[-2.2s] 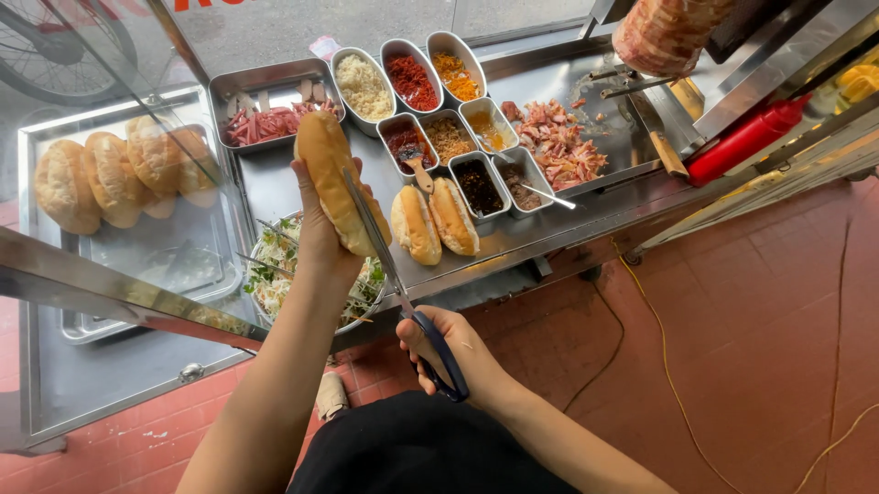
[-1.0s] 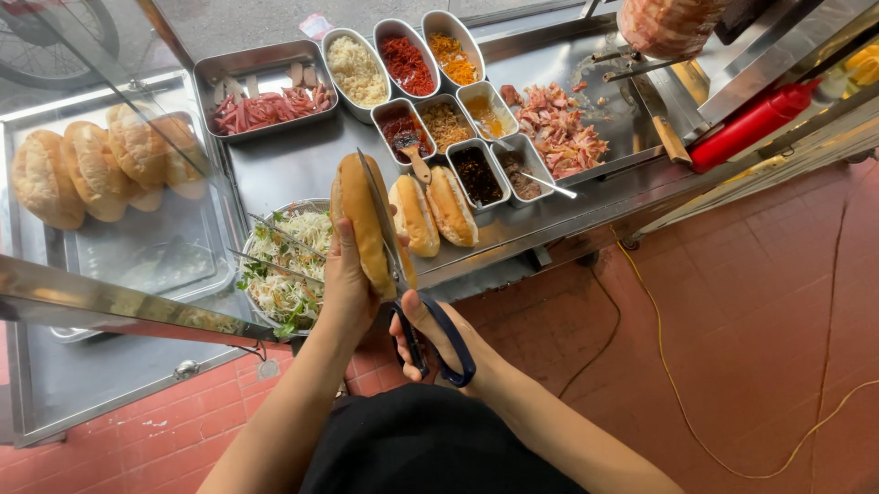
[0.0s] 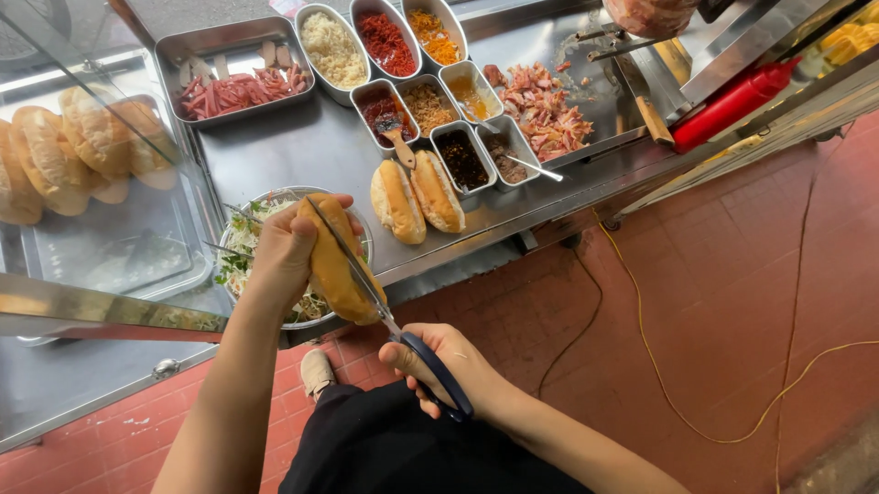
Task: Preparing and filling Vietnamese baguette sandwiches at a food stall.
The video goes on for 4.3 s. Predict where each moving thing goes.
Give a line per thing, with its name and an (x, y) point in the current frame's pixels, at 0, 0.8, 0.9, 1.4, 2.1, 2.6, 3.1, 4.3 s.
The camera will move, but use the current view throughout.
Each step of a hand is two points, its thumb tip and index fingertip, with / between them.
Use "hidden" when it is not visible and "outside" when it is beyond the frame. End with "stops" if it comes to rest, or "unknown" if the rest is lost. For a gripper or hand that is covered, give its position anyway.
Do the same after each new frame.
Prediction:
baguette roll: (339, 259) (301, 312) (306, 315) (329, 303) (413, 240) (409, 256) (401, 279) (282, 364)
scissors with dark blue handles: (391, 327) (440, 277) (427, 276) (393, 249) hidden hidden hidden hidden
left hand: (296, 223)/(346, 204) (232, 240)/(294, 251) (245, 246)/(298, 263) (265, 233)/(311, 252) (422, 251)/(384, 195) (390, 274)/(383, 218) (393, 278)/(372, 238) (258, 383)/(280, 351)
right hand: (385, 349)/(402, 371) (435, 288)/(454, 308) (423, 292)/(449, 308) (408, 255)/(410, 247) (418, 262)/(430, 219) (428, 248)/(428, 218) (413, 245)/(413, 239) (342, 261)/(340, 238)

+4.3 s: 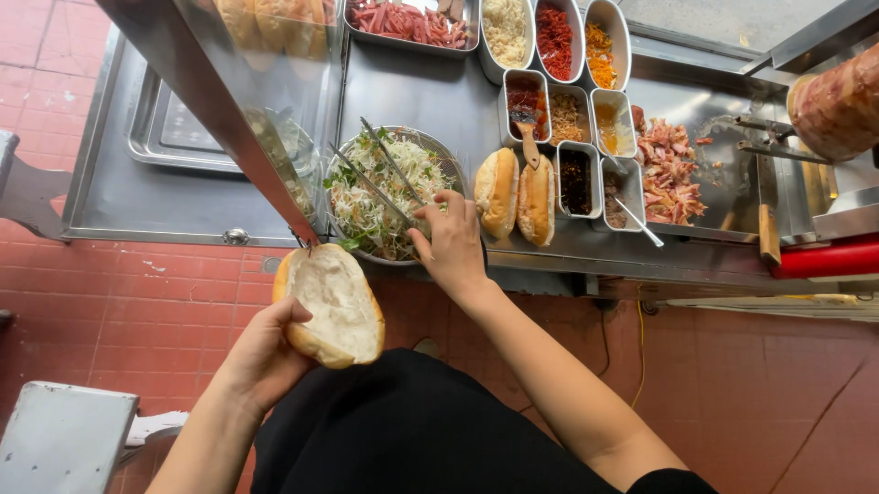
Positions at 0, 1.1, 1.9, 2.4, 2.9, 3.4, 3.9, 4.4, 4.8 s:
baguette roll: (330, 305) (329, 294) (342, 288) (360, 275) stops
metal tongs: (389, 185) (405, 245) (432, 223) (439, 217) (403, 241) (407, 228) (415, 211) (421, 210) (425, 210)
left hand: (307, 313)/(329, 293) (313, 305)/(334, 284) (327, 302)/(351, 276) (344, 287)/(366, 262) (349, 285)/(373, 261) stops
right hand: (413, 234)/(420, 213) (429, 283)/(423, 246) (452, 265)/(458, 236) (445, 261)/(465, 229) (413, 274)/(431, 243) (419, 272)/(436, 236) (426, 258)/(446, 223) (433, 257)/(442, 225) (426, 252)/(446, 224)

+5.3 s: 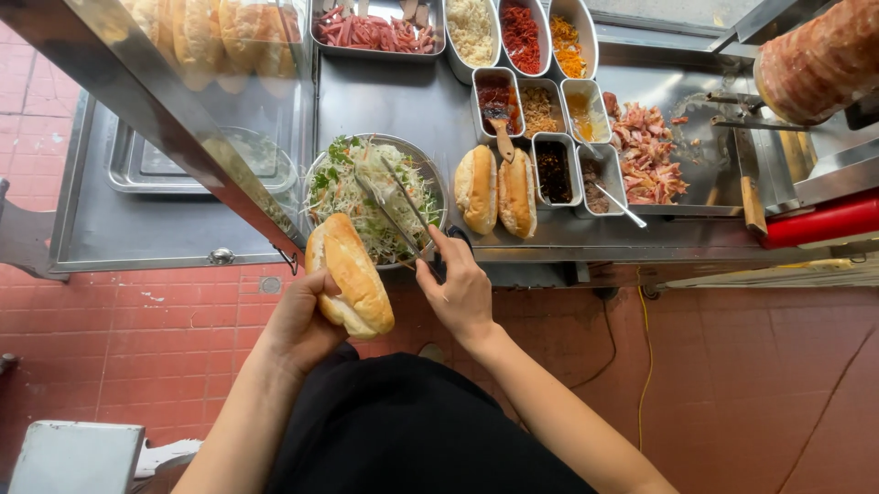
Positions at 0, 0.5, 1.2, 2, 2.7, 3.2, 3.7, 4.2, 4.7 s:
baguette roll: (350, 274) (354, 275) (351, 238) (386, 200) (368, 195) (393, 203) (372, 196) (377, 201) (377, 211)
metal tongs: (398, 213) (395, 219) (416, 210) (433, 220) (432, 253) (407, 226) (439, 220) (413, 240) (410, 257)
clump of shredded salad: hidden (368, 166) (383, 152) (394, 170) (370, 181) (397, 196) (376, 192) (374, 198) (378, 201)
left hand: (341, 287)/(356, 261) (343, 283)/(360, 260) (366, 237)/(355, 205) (376, 225)/(371, 169) (351, 208)/(349, 165) (384, 235)/(353, 164) (357, 209)/(356, 165) (332, 189)/(349, 156) (327, 200)/(372, 177)
right hand: (421, 260)/(430, 226) (418, 258)/(425, 225) (434, 249)/(444, 220) (446, 256)/(457, 222) (457, 292)/(459, 258) (425, 270)/(431, 236) (452, 279)/(467, 237) (440, 292)/(444, 256) (430, 306)/(435, 265)

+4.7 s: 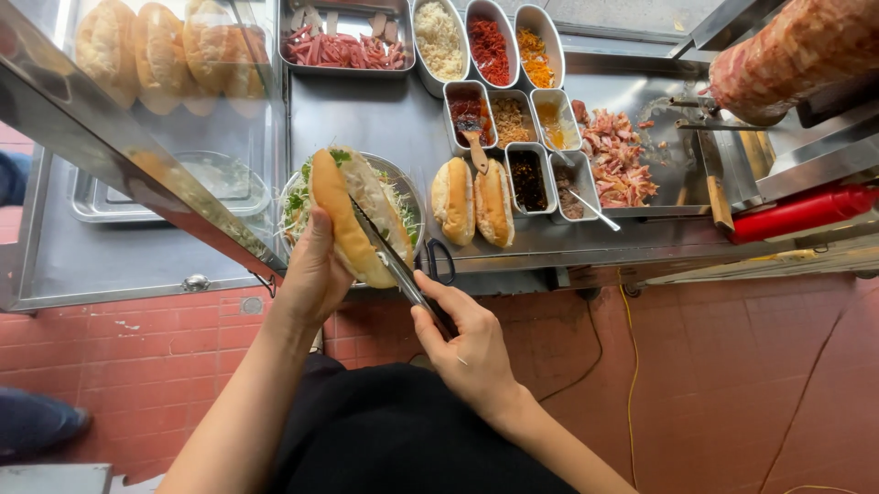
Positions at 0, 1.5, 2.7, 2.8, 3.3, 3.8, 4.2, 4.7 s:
baguette roll: (360, 218) (330, 258) (493, 205) (487, 207) (465, 184) (458, 188) stops
baguette roll: (207, 48) (207, 48) (207, 48) (207, 48) (207, 48) (207, 48) (185, 58) (194, 73)
metal tongs: (396, 263) (365, 219) (345, 230) stops
clump of shredded salad: (360, 209) (342, 257) hidden hidden hidden hidden hidden hidden
left hand: (309, 210)/(353, 185) (296, 234)/(340, 230) (305, 292)/(316, 266) (290, 297)/(303, 272) (149, 272)/(171, 259) (203, 101)/(207, 107) (188, 87)/(206, 100) (167, 118)/(185, 123)
right hand: (417, 310)/(420, 269) (374, 254)/(387, 226) (489, 213)/(492, 217) (487, 214)/(487, 217) (465, 207)/(496, 192) (385, 175)/(384, 165) (424, 225)/(423, 219) (424, 275)/(423, 267)

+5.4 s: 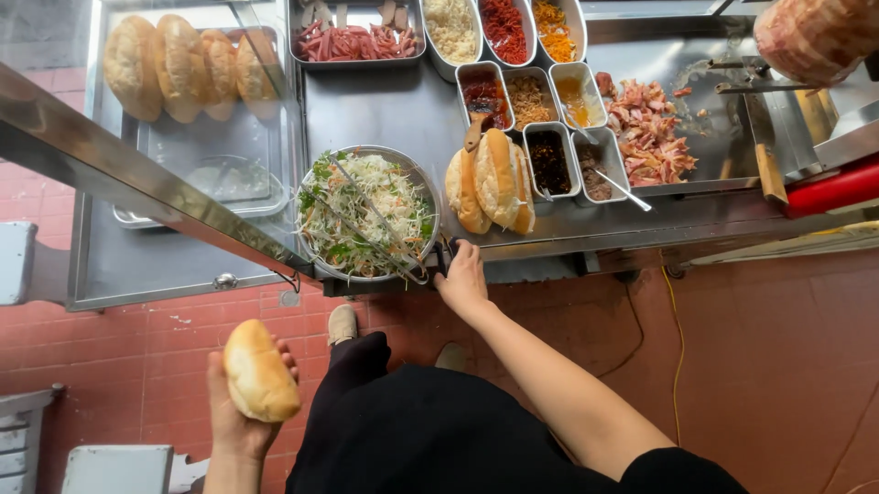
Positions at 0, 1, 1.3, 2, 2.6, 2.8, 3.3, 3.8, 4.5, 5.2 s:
baguette roll: (260, 370) (350, 112) (358, 98) (379, 121) (365, 132) (350, 137) (358, 175) (250, 148) (260, 254) (295, 233)
scissors with dark blue handles: (442, 243) (449, 275) (432, 270) (435, 251) (429, 240) (427, 249) (426, 246) (459, 259) (435, 234) (421, 228)
left hand: (207, 353)/(270, 338) (327, 93)/(383, 105) (343, 80)/(391, 93) (372, 106)/(433, 101) (382, 146)/(413, 130) (348, 116)/(411, 125) (387, 168)/(408, 169) (275, 140)/(324, 147) (316, 250)/(346, 245) (359, 251)/(346, 204)
right hand: (437, 274)/(458, 243) (459, 300)/(444, 318) (443, 294)/(428, 317) (433, 263)/(427, 282) (435, 247)/(416, 278) (424, 258)/(423, 291) (431, 258)/(416, 292) (453, 279)/(450, 305) (440, 246)/(447, 235) (376, 277)/(392, 216)

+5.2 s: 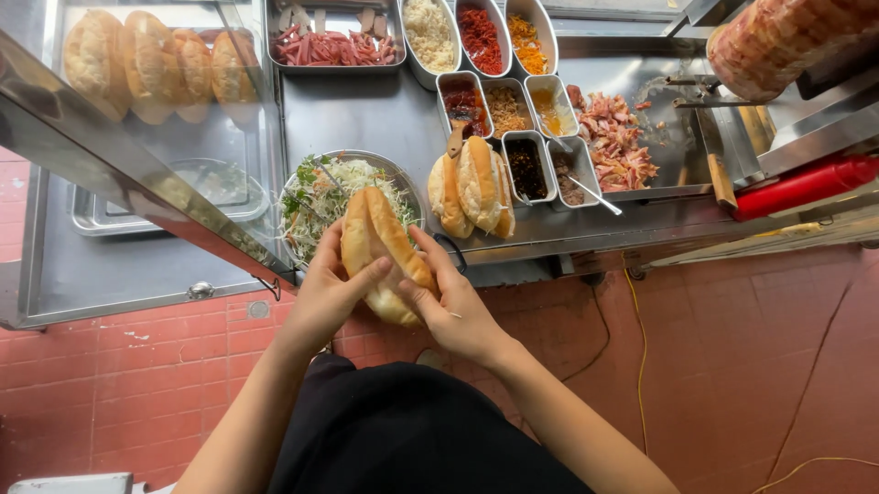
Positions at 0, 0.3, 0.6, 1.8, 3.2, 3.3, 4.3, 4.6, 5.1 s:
baguette roll: (385, 255) (402, 260) (409, 265) (323, 298) (335, 296) (333, 294) (343, 284) (335, 251) (348, 204)
metal tongs: (325, 196) (325, 196) (325, 196) (353, 203) (399, 234) (399, 234) (392, 237) (403, 230) (379, 230)
clump of shredded salad: hidden hidden hidden hidden hidden hidden (344, 184) (356, 168) (346, 166)
left hand: (383, 263)/(364, 215) (395, 281)/(381, 226) (374, 288)/(387, 237) (304, 299)/(323, 282) (324, 295)/(338, 278) (323, 296)/(337, 279) (329, 283)/(346, 268) (325, 245)/(335, 221) (341, 208)/(304, 173)
right hand: (401, 289)/(413, 228) (422, 269)/(419, 221) (433, 252)/(420, 248) (398, 247)/(404, 239) (409, 278)/(418, 244) (408, 278)/(421, 244) (407, 275)/(414, 241) (424, 267)/(430, 233) (414, 270)/(412, 241)

